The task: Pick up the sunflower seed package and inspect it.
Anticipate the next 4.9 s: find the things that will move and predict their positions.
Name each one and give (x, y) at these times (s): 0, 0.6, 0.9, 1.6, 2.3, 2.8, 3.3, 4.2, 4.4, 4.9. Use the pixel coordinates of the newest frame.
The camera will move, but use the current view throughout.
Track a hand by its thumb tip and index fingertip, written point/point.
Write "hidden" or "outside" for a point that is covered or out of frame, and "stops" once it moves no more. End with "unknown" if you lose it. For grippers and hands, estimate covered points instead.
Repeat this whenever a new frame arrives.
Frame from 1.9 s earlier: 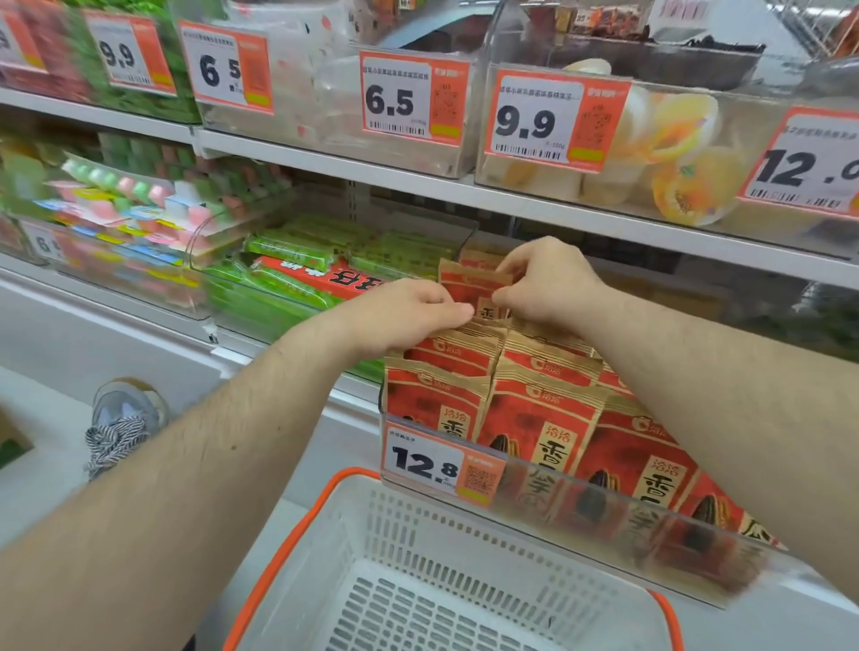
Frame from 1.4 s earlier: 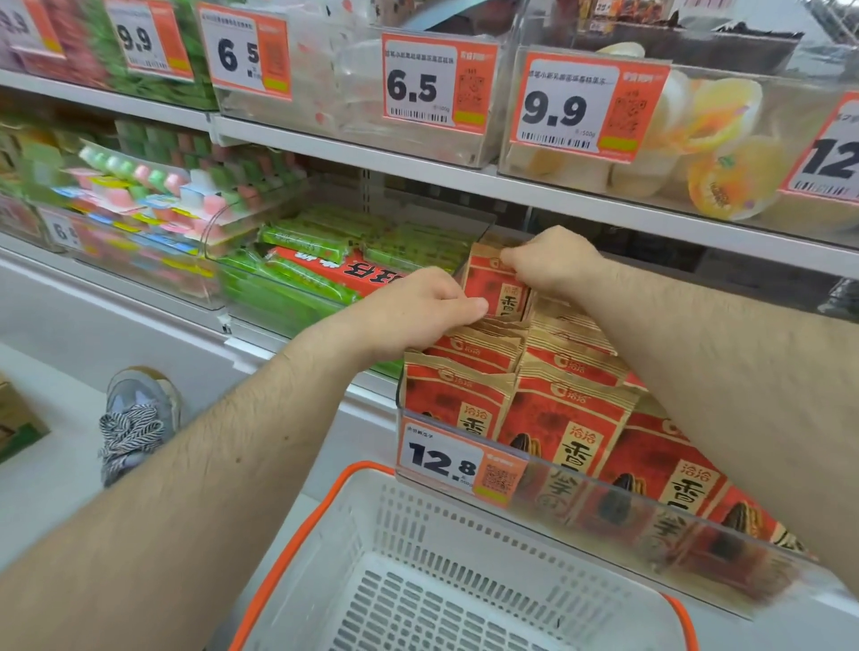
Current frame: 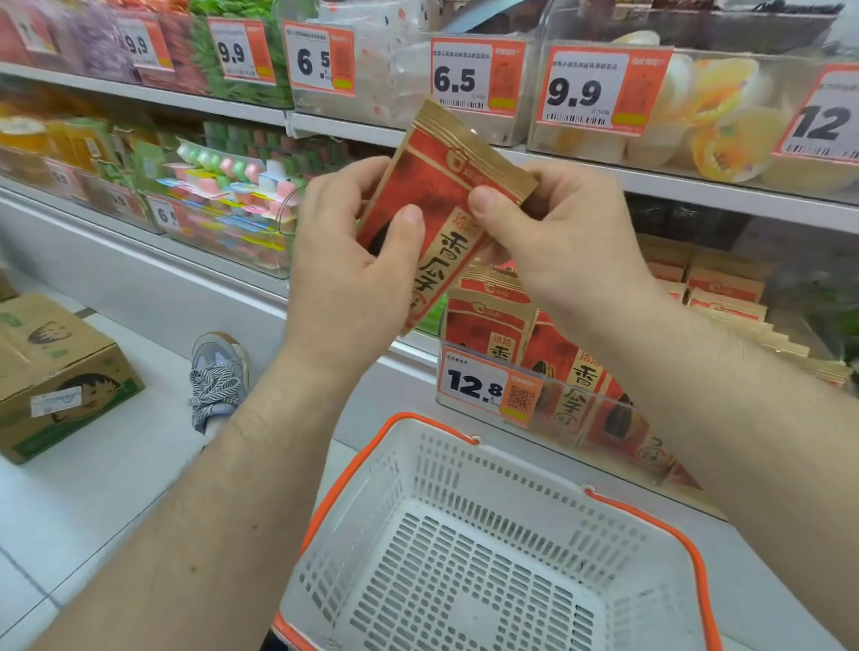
red and tan sunflower seed packet: (432, 215) (473, 474) (505, 529) (511, 548) (495, 533) (489, 505) (519, 566) (514, 560) (502, 541) (485, 531)
left hand: (407, 201)/(405, 159) (447, 410)/(465, 411) (472, 448)/(496, 453) (481, 465)/(503, 463) (450, 451)/(483, 466) (479, 456)/(468, 478) (543, 528)/(506, 527) (503, 498)/(511, 499) (486, 483)/(498, 486) (469, 472)/(496, 475)
right hand: (467, 196)/(469, 211) (491, 387)/(505, 424) (532, 421)/(534, 478) (515, 492)/(533, 549) (509, 576)/(511, 564) (497, 576)/(500, 518) (527, 480)/(541, 523) (515, 544)/(508, 527) (517, 589)/(494, 514) (502, 638)/(474, 493)

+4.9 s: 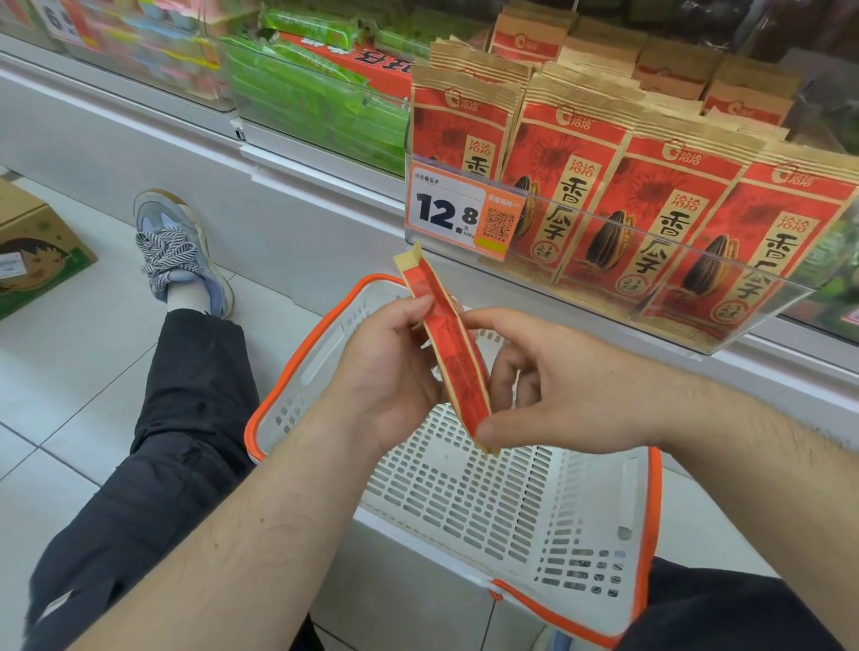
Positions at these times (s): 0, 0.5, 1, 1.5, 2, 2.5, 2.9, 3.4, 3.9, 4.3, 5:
red and tan sunflower seed packet: (450, 349) (478, 323) (492, 362) (488, 363) (476, 353) (462, 343) (457, 337) (476, 369) (488, 385) (485, 382) (465, 354)
left hand: (436, 299)/(466, 305) (447, 279)/(481, 282) (461, 313)/(455, 336) (456, 315)/(446, 334) (438, 307)/(435, 322) (427, 295)/(437, 312) (438, 291)/(445, 317) (492, 332)/(459, 339) (494, 339)/(493, 345) (482, 330)/(491, 338) (449, 303)/(458, 316)
right hand: (461, 436)/(440, 316) (437, 403)/(495, 309) (515, 282)/(502, 311) (498, 312)/(502, 368) (496, 339)/(501, 391) (492, 420)/(478, 376) (465, 420)/(457, 366) (476, 313)/(482, 355) (504, 321)/(505, 357) (497, 358)/(499, 362) (489, 425)/(449, 329)

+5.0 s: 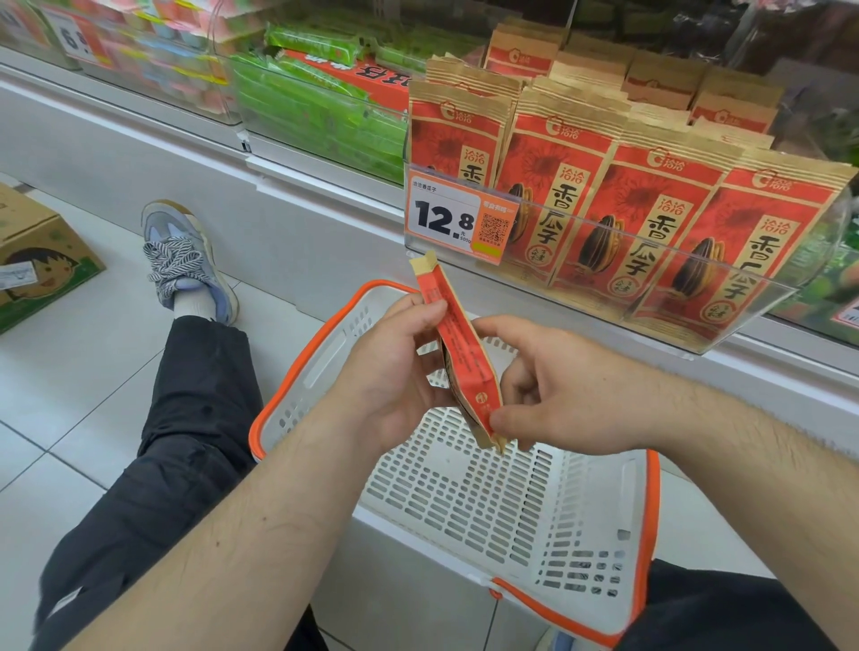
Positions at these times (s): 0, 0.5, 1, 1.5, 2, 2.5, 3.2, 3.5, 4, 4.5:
red and tan sunflower seed packet: (462, 353) (463, 354) (475, 349) (460, 360) (471, 351) (475, 350) (488, 365) (464, 347) (428, 314) (430, 297)
left hand: (447, 305)/(455, 317) (444, 304)/(455, 318) (467, 303)/(457, 330) (480, 353)/(457, 320) (499, 403)/(465, 309) (497, 394)/(476, 299) (505, 400)/(496, 306) (470, 356)/(438, 300) (455, 306)/(454, 310) (458, 292)/(452, 282)
right hand: (485, 421)/(446, 329) (498, 427)/(442, 323) (463, 389)/(449, 356) (438, 418)/(434, 350) (491, 353)/(487, 371) (486, 347)/(491, 368) (497, 320)/(503, 356) (477, 350)/(488, 349) (445, 387)/(485, 352) (450, 387)/(495, 331)

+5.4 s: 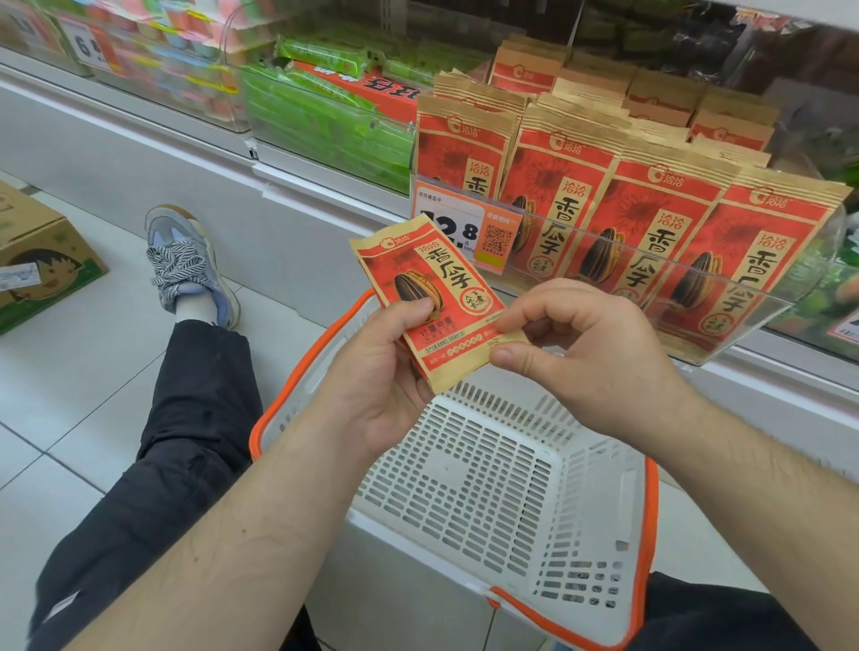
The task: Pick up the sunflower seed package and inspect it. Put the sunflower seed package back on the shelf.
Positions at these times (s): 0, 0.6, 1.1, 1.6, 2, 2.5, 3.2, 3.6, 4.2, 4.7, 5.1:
red and tan sunflower seed packet: (436, 301) (483, 317) (514, 277) (570, 45) outside outside (497, 53) (487, 89) hidden hidden hidden
red and tan sunflower seed packet: (523, 75) (523, 75) (523, 75) (523, 75) hidden hidden hidden (506, 87) (508, 32) outside (544, 78)
left hand: (437, 308)/(450, 295) (470, 357)/(479, 319) (442, 301)/(454, 284) (487, 100)/(471, 97) outside/(483, 42) (458, 50)/(485, 85) (454, 69)/(479, 94) (448, 64)/(476, 96) (443, 64)/(468, 96) outside/(440, 7) outside
right hand: (488, 354)/(490, 325) (490, 336)/(497, 301) (519, 282)/(514, 295) (586, 119)/(560, 135) outside/(619, 4) outside/(565, 16) (528, 74)/(532, 72) (513, 37)/(535, 44) outside outside outside/(613, 27)

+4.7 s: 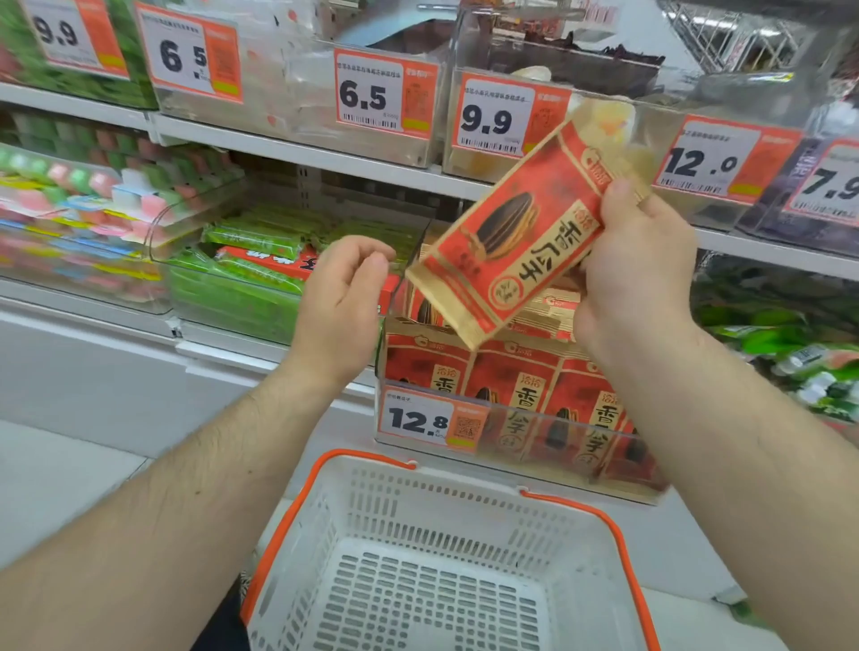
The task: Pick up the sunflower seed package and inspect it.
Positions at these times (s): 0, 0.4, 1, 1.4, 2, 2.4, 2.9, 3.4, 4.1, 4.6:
red and tan sunflower seed packet: (517, 231) (533, 369) (521, 510) (531, 506) (523, 512) (514, 505) (516, 502) (526, 515) (550, 560) (559, 561)
left hand: (376, 255)/(398, 257) (486, 260)/(484, 245) (494, 417)/(506, 426) (498, 413)/(508, 417) (490, 418)/(493, 417) (481, 414)/(478, 409) (476, 414)/(469, 409) (501, 431)/(488, 433) (576, 499)/(538, 494) (556, 493)/(556, 490)
right hand: (617, 182)/(590, 201) (575, 272)/(556, 299) (538, 422)/(534, 463) (548, 436)/(551, 484) (538, 496)/(533, 526) (533, 515)/(524, 527) (544, 598)/(510, 498) (536, 610)/(504, 503) (536, 502)/(548, 536) (550, 492)/(565, 527)

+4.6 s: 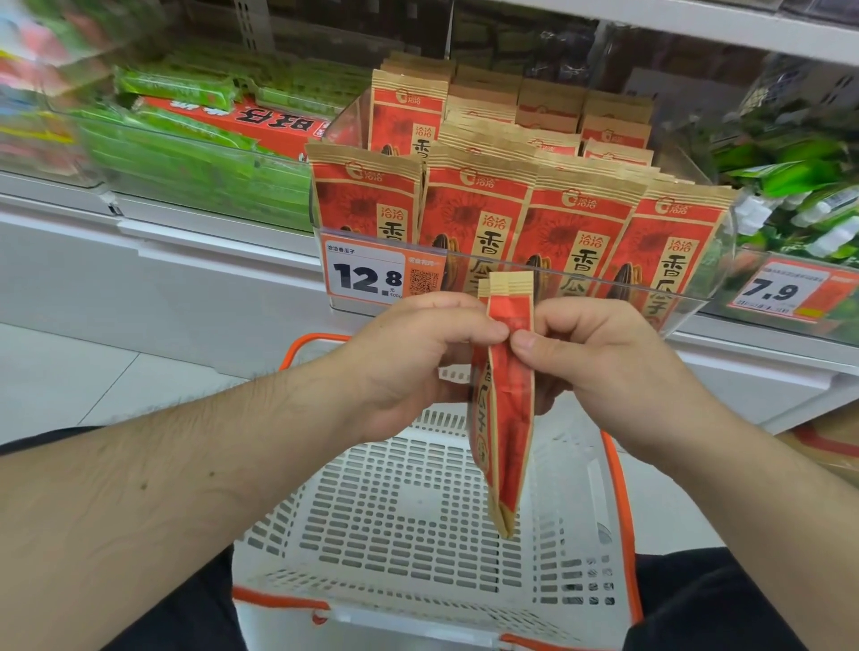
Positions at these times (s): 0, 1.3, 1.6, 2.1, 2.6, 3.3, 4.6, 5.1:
red and tan sunflower seed packet: (503, 400) (486, 384) (486, 383) (496, 354) (496, 365) (486, 355) (478, 380) (499, 406)
left hand: (511, 338)/(510, 333) (475, 328)/(480, 317) (481, 322)/(511, 310) (480, 308)/(469, 319) (467, 304)/(458, 320) (451, 290)/(451, 302) (508, 320)/(458, 332) (505, 341)/(501, 344)
right hand: (507, 339)/(520, 374) (501, 448)/(473, 344) (480, 440)/(484, 300) (446, 388)/(509, 299) (540, 294)/(516, 326) (518, 372)/(506, 388) (464, 459)/(457, 369) (505, 335)/(518, 384)

